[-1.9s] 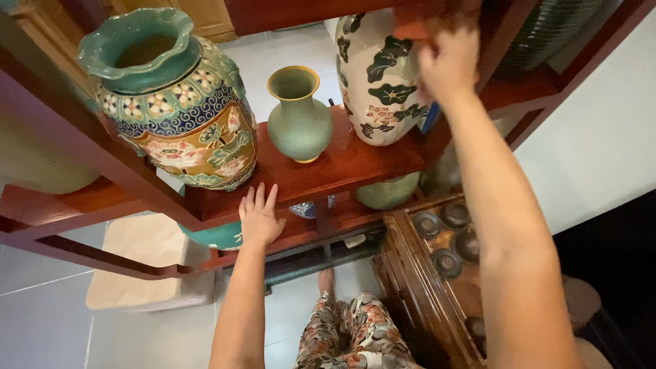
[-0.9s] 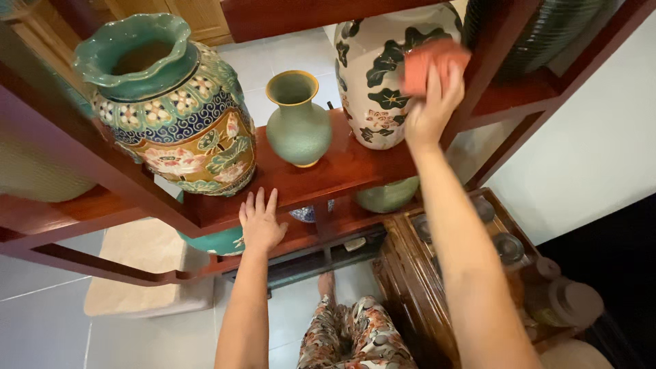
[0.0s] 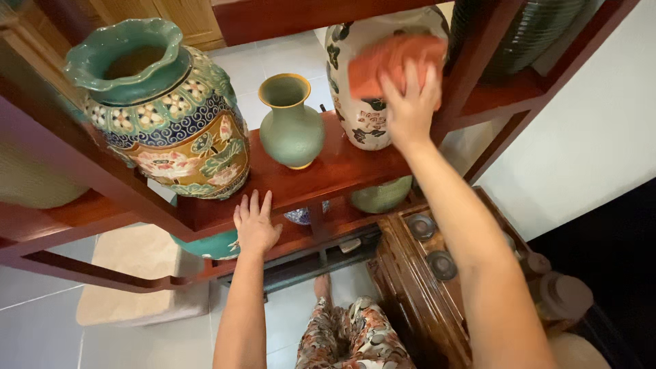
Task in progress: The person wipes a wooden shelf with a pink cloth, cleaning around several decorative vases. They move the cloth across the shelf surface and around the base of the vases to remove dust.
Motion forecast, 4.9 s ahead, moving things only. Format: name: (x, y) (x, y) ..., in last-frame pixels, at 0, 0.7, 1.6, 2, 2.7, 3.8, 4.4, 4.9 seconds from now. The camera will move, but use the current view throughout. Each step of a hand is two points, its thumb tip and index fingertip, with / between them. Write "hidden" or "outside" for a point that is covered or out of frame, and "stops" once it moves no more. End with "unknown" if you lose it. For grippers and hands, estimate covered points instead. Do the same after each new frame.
pink cleaning cloth: (394, 64) (374, 47) (370, 112) (368, 51) (372, 102) (426, 43) (383, 145) (424, 57)
right hand: (393, 87)/(382, 71) (379, 61)/(364, 51) (357, 130)/(353, 135) (348, 82)/(332, 78) (361, 115)/(356, 115) (441, 68)/(439, 26) (392, 149)/(385, 144) (421, 76)/(422, 49)

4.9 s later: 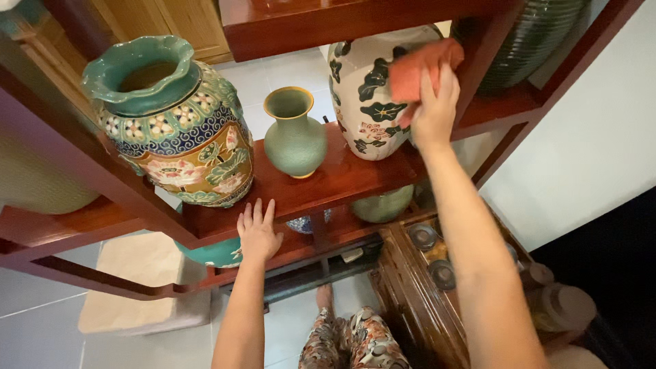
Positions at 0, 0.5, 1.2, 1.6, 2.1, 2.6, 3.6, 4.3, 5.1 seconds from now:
pink cleaning cloth: (422, 70) (394, 158) (431, 68) (394, 163) (410, 60) (400, 151) (369, 161) (385, 70) (387, 176)
right hand: (420, 87)/(420, 62) (391, 162)/(403, 148) (430, 97)/(436, 78) (393, 161)/(389, 172) (423, 94)/(409, 58) (388, 152)/(399, 145) (369, 175)/(365, 161) (370, 84)/(364, 80) (380, 187)/(375, 183)

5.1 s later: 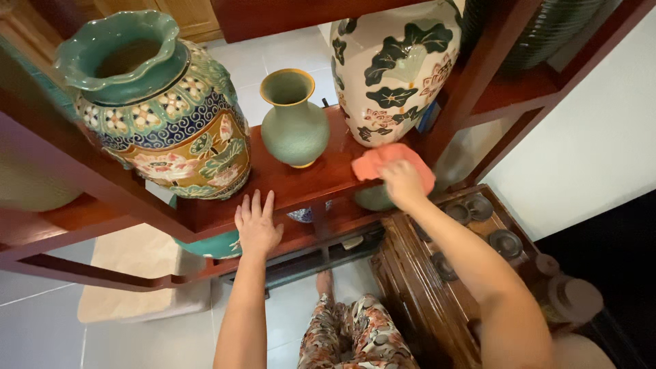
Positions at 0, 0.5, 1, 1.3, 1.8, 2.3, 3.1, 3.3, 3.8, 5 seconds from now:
pink cleaning cloth: (393, 164) (465, 163) (449, 162) (439, 162) (435, 173) (438, 203) (543, 89) (515, 96) (533, 88) (498, 103)
right hand: (384, 176)/(379, 172) (476, 162)/(473, 157) (437, 136)/(434, 138) (435, 143)/(432, 146) (430, 151)/(429, 153) (435, 180)/(428, 175) (538, 102)/(544, 81) (506, 94)/(501, 94) (529, 92)/(521, 90) (485, 127)/(492, 101)

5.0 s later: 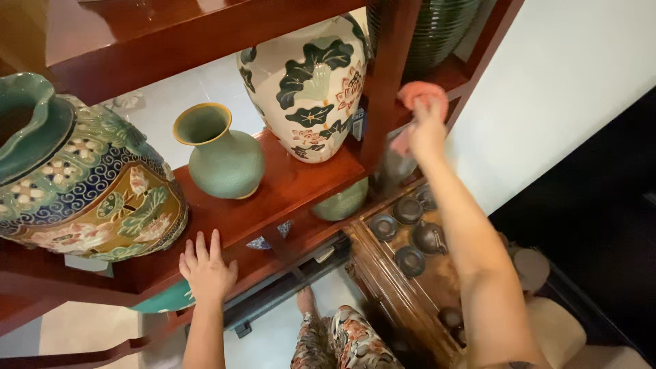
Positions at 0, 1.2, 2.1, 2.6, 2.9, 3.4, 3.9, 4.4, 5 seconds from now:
pink cleaning cloth: (420, 101) (375, 158) (390, 132) (327, 201) (289, 218) (339, 199) (252, 264) (230, 21) (75, 63)
left hand: (233, 264)/(215, 232) (235, 268)/(216, 233) (236, 267)/(217, 232) (236, 267)/(217, 233) (235, 268)/(216, 234) (234, 269)/(215, 236) (229, 273)/(214, 240) (236, 277)/(215, 240) (233, 279)/(214, 241)
right hand: (414, 126)/(414, 101) (371, 170)/(370, 158) (386, 140)/(384, 127) (325, 214)/(324, 192) (290, 230)/(289, 217) (333, 204)/(334, 186) (236, 255)/(229, 240) (300, 44)/(235, 1) (10, 63)/(47, 101)

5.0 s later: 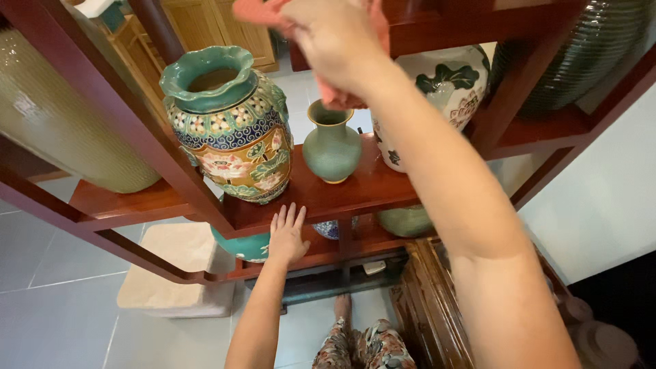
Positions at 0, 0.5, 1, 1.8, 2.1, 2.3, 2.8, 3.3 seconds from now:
pink cleaning cloth: (323, 31) (353, 23) (568, 39) (539, 47) (531, 49) (537, 45) (499, 159) (348, 284)
left hand: (308, 244)/(304, 207) (310, 244)/(304, 207) (309, 243)/(304, 209) (304, 237)/(295, 209) (319, 234)/(323, 206) (306, 236)/(314, 207) (291, 265)/(284, 245) (335, 266)/(319, 238)
right hand: (293, 24)/(298, 51) (346, 24)/(335, 26) (513, 47)/(505, 22) (494, 175)/(488, 159) (460, 143)/(455, 128) (444, 123)/(440, 110) (482, 146)/(478, 137) (347, 256)/(338, 246)

